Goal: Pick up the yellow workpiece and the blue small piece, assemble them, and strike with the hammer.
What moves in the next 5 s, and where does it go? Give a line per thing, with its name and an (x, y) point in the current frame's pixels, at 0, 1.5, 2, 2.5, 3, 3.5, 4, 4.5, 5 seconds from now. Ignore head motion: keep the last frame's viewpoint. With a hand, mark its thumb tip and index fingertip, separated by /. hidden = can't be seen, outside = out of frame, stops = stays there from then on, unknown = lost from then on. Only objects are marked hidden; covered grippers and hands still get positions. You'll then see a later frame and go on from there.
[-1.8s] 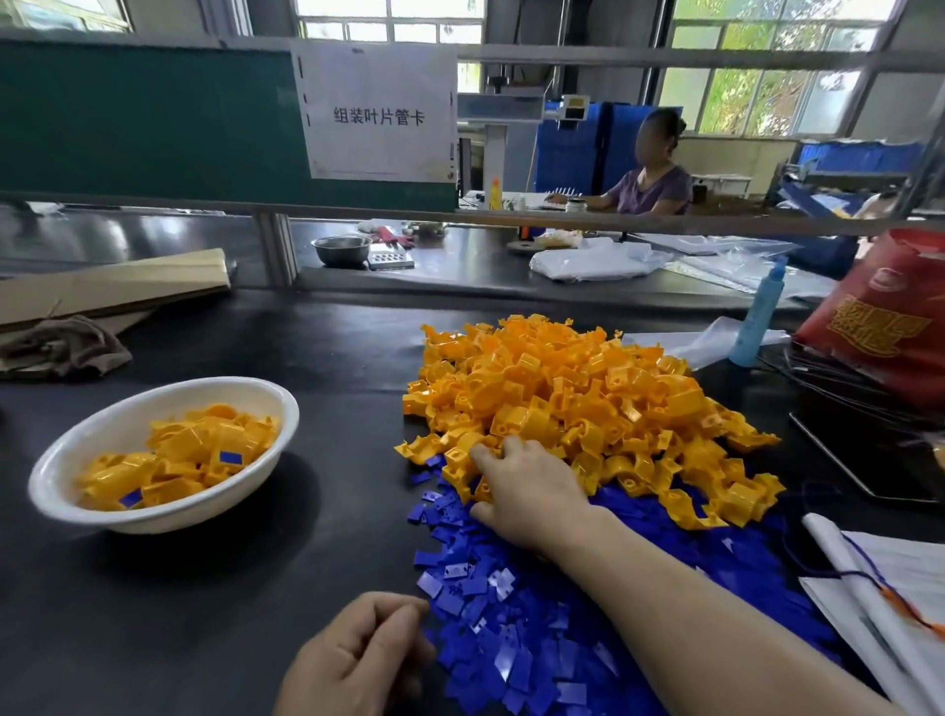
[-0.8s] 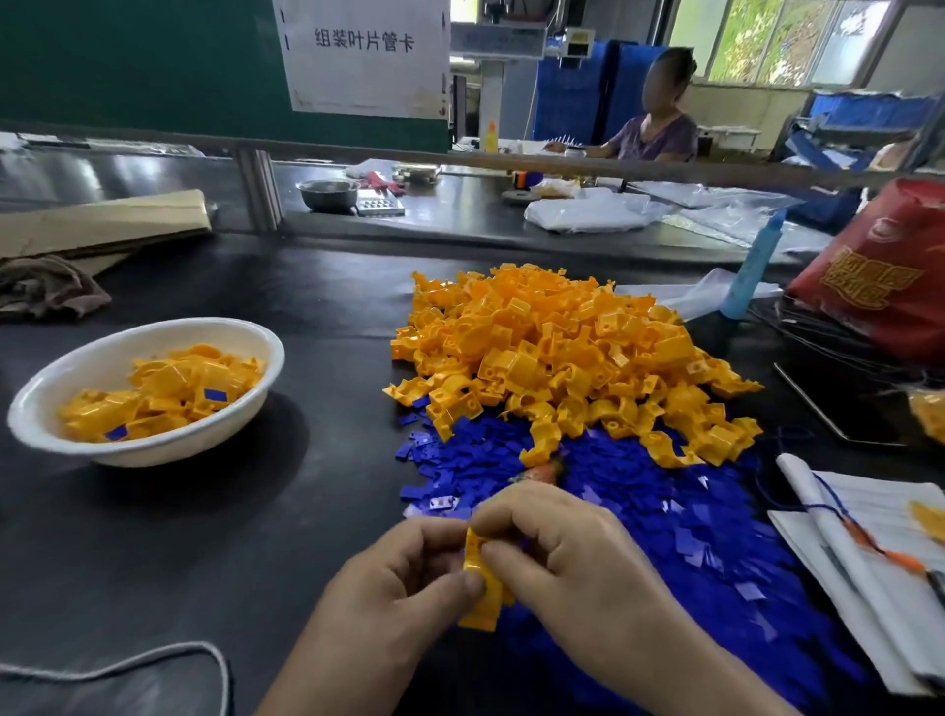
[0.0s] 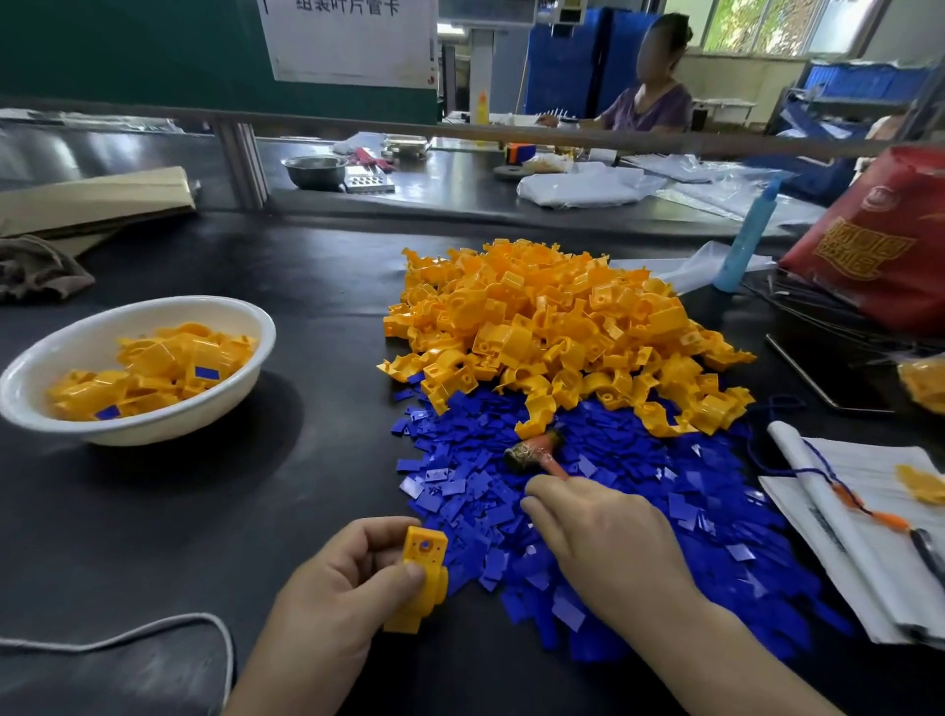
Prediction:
small hammer with grey and orange handle: (552, 465) (552, 465) (552, 465) (552, 465) (611, 532) (548, 505) (460, 584) (421, 579) (607, 508)
yellow plastic clip: (418, 579) (484, 605) (472, 614) (446, 604) (342, 555) (353, 541) stops
small blue plastic tab: hidden (490, 554) (477, 554) (459, 561) (372, 539) (374, 524) stops
left hand: (428, 569)/(422, 533) (498, 572)/(495, 542) (474, 572)/(486, 554) (456, 562)/(453, 547) (365, 564)/(330, 532) (369, 573)/(340, 544) (366, 570)/(337, 541) (368, 565)/(339, 539) (365, 555)/(340, 532)
right hand: (521, 500)/(526, 497) (495, 565)/(502, 520) (484, 566)/(470, 542) (502, 564)/(490, 533) (592, 536)/(599, 504) (567, 526)/(536, 524) (476, 598)/(462, 510) (436, 586)/(421, 506) (626, 587)/(606, 513)

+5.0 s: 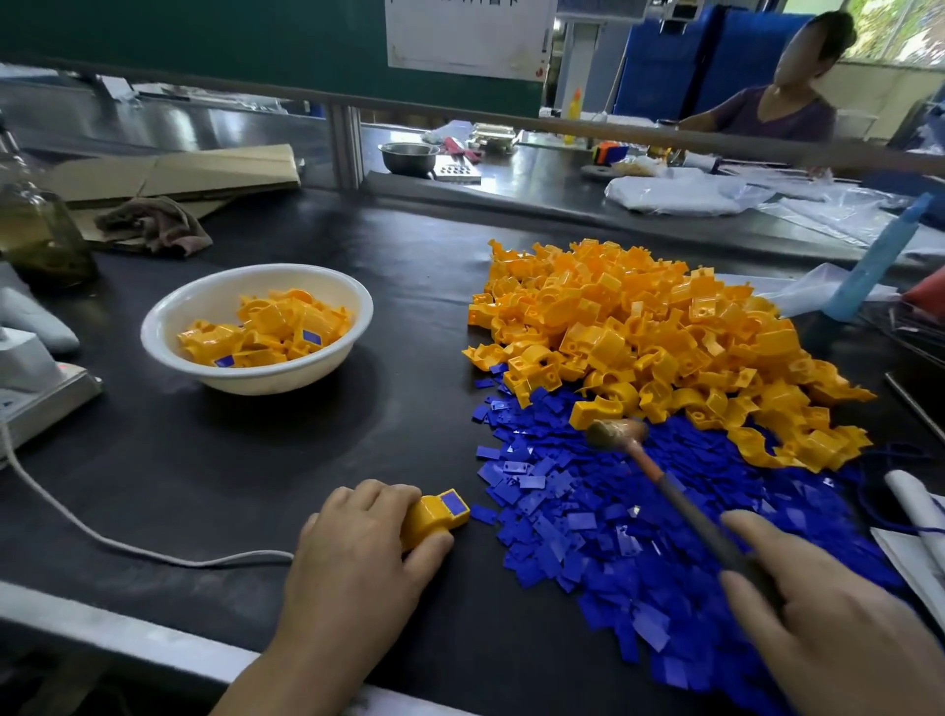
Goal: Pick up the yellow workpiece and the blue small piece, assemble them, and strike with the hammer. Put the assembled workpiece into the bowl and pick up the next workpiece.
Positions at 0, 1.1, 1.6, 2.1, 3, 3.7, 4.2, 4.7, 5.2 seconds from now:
small hammer with grey and orange handle: (709, 531) (775, 554) stops
yellow plastic clip: (433, 515) (295, 318) stops
small blue plastic tab: (453, 503) (306, 312) stops
yellow plastic clip: hidden hidden hidden hidden (587, 595) (599, 661) (612, 643) (585, 633) (607, 645)
right hand: (719, 618)/(703, 536) (565, 559)/(562, 502) (595, 521)/(595, 526) (631, 503)/(613, 496) (657, 550)/(651, 533) (608, 598)/(588, 588) (637, 588)/(633, 574) (632, 599)/(615, 580) (628, 593)/(614, 577)

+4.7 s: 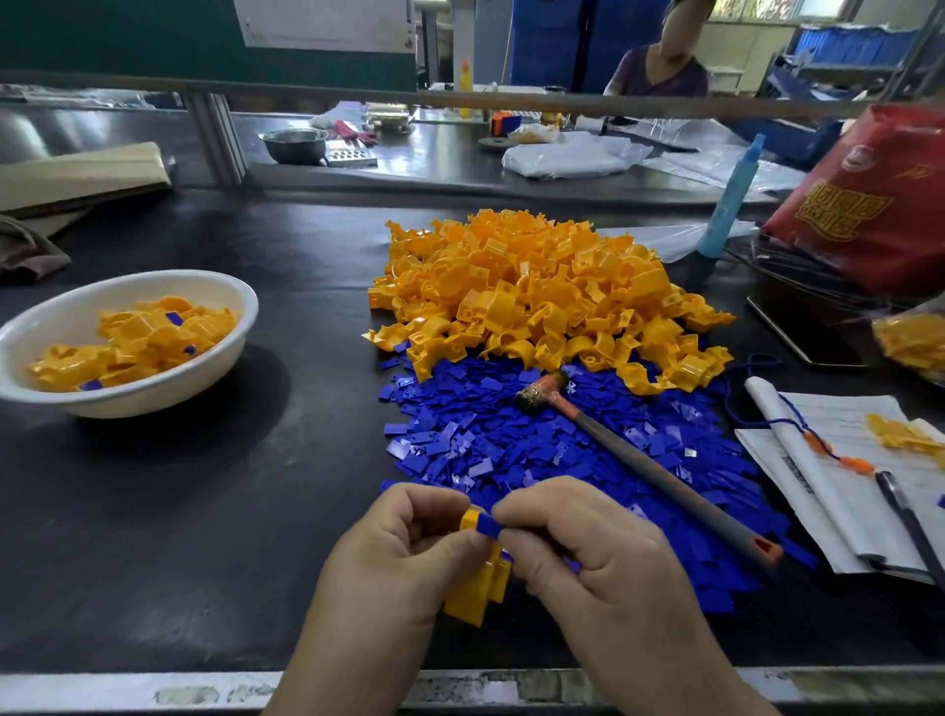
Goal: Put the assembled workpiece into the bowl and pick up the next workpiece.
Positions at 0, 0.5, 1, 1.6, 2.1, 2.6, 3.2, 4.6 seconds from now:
small hammer with grey and orange handle: (644, 466) (644, 466) (644, 466) (644, 466) (644, 466) (625, 455) (529, 439) (474, 485)
yellow plastic clip: (477, 570) (485, 574) (483, 573) (472, 580) (465, 579) (330, 550) (330, 510) (329, 508)
small blue plastic tab: (489, 526) (490, 528) (483, 531) (471, 539) (469, 536) (347, 518) (349, 491) (346, 491)
left hand: (485, 542)/(477, 512) (507, 554)/(483, 496) (482, 548)/(482, 490) (482, 564)/(472, 501) (474, 549)/(463, 496) (336, 505)/(337, 500) (345, 529)/(318, 517) (345, 528)/(323, 508)
right hand: (501, 527)/(481, 514) (499, 523)/(486, 512) (488, 526)/(479, 503) (476, 531)/(467, 527) (476, 539)/(460, 518) (604, 454)/(608, 416) (543, 465)/(517, 452) (497, 515)/(477, 447)

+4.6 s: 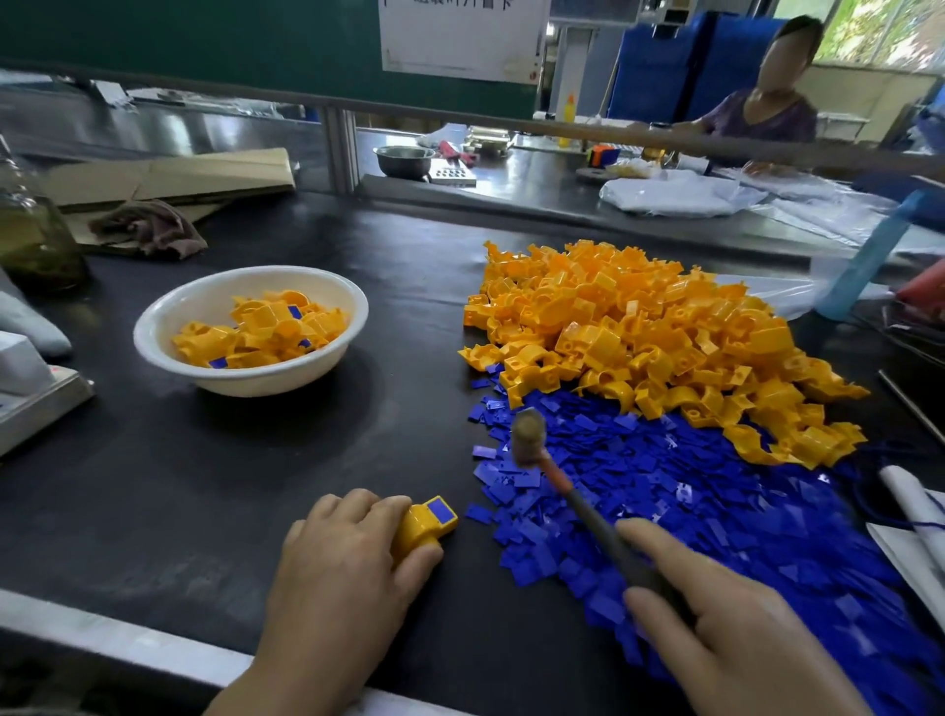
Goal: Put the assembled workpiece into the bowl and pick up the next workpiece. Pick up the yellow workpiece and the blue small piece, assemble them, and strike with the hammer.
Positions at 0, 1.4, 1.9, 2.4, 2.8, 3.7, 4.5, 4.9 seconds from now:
small hammer with grey and orange handle: (614, 546) hidden (774, 551) stops
yellow plastic clip: (422, 526) (294, 313) stops
small blue plastic tab: (440, 511) (308, 307) stops
yellow plastic clip: hidden hidden (567, 443) (448, 551) (455, 571) (498, 570) (544, 585) (553, 616)
small blue plastic tab: hidden hidden hidden hidden hidden hidden (591, 545) (580, 577)
left hand: (439, 551)/(413, 523) (397, 570)/(459, 512) (463, 498)/(456, 469) (438, 534)/(455, 523) (447, 559)/(450, 540) (488, 545)/(505, 547) (550, 573)/(539, 533) (568, 594)/(570, 558)
right hand: (611, 576)/(600, 498) (492, 381)/(521, 348) (572, 458)/(567, 434) (532, 604)/(528, 516) (489, 519)/(484, 471) (633, 448)/(629, 438) (600, 553)/(577, 541) (575, 588)/(572, 575)

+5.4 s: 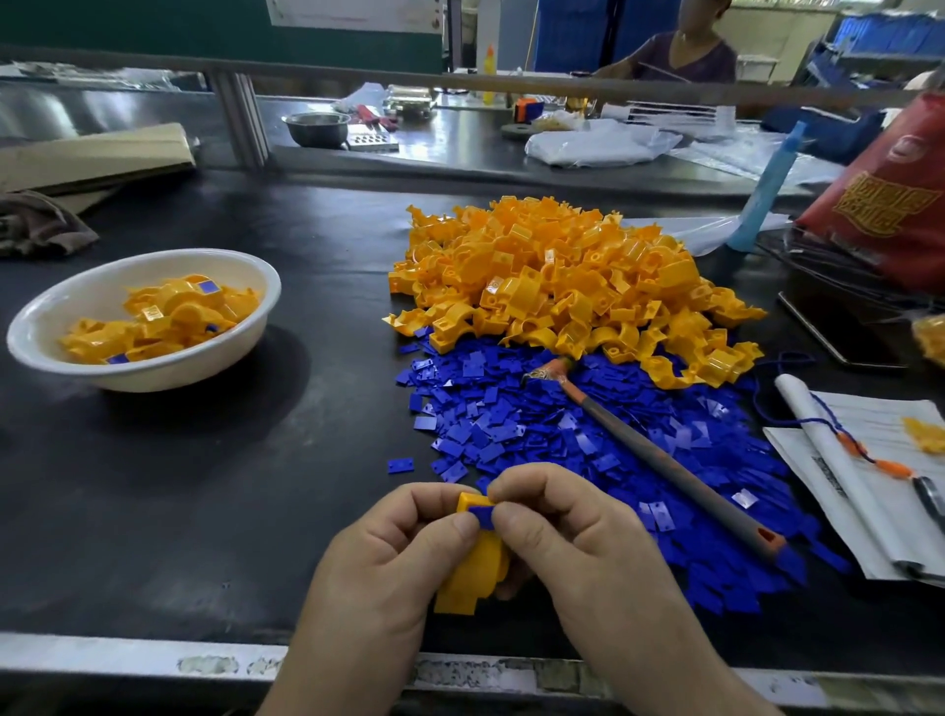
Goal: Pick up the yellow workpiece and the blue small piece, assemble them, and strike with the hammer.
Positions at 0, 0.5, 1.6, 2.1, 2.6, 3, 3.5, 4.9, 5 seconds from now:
small hammer with grey and orange handle: (656, 458) (656, 458) (656, 457) (556, 474) (515, 515) (489, 500) (501, 539) (680, 443) (680, 443)
yellow plastic clip: (474, 558) (475, 561) (360, 508) (376, 504) (385, 500) (386, 500) (383, 500) (190, 289) (190, 289)
small blue plastic tab: (481, 515) (479, 514) (382, 488) (395, 485) (403, 484) (402, 484) (400, 483) (204, 282) (204, 282)
left hand: (475, 527)/(485, 502) (461, 517)/(485, 504) (387, 517)/(345, 477) (387, 529)/(361, 498) (386, 536)/(357, 503) (386, 531)/(356, 503) (385, 535)/(356, 501) (515, 487)/(465, 387) (519, 481)/(469, 390)
right hand: (490, 509)/(476, 507) (482, 512)/(475, 500) (657, 474)/(658, 434) (577, 512)/(554, 489) (525, 658)/(493, 566) (528, 605)/(499, 503) (524, 568)/(515, 492) (572, 319)/(576, 268) (564, 314)/(568, 263)

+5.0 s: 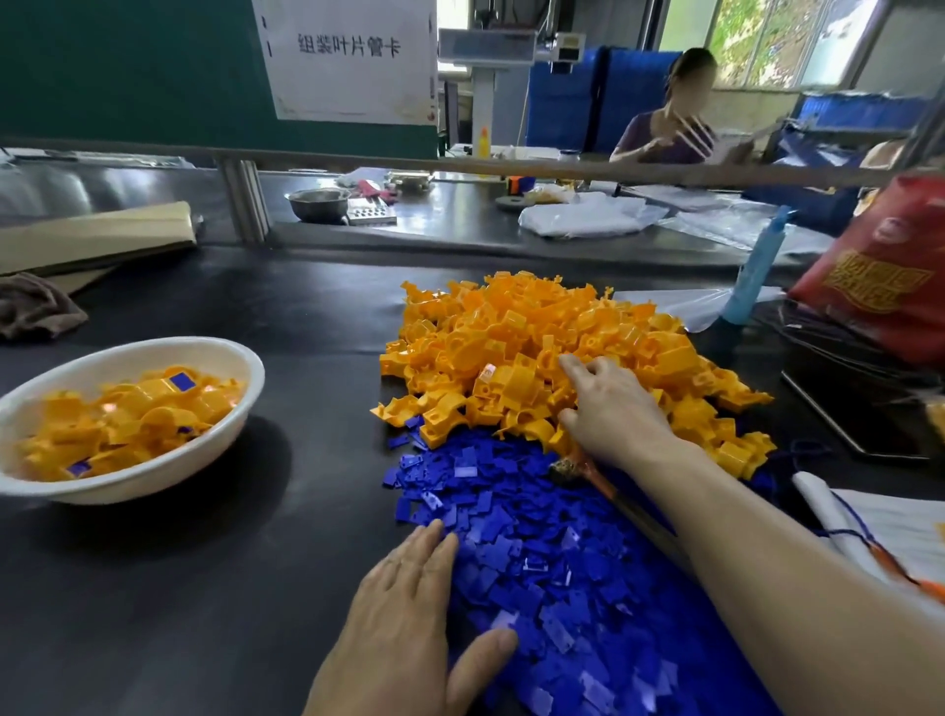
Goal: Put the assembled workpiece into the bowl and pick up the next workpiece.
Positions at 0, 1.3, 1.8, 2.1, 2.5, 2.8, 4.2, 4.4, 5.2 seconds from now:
yellow plastic clip: hidden (465, 630) outside (367, 703) (364, 702) (364, 699) outside outside outside
left hand: (517, 636)/(461, 504) (442, 638)/(463, 597) outside/(362, 645) outside/(375, 662) outside/(372, 651) outside/(376, 657) outside/(467, 666) outside/(482, 681) outside/(459, 696)
right hand: (562, 406)/(564, 352) (488, 704)/(472, 612) outside/(595, 568) (539, 594)/(555, 537) (555, 553)/(564, 561) (569, 562)/(557, 542) outside outside outside

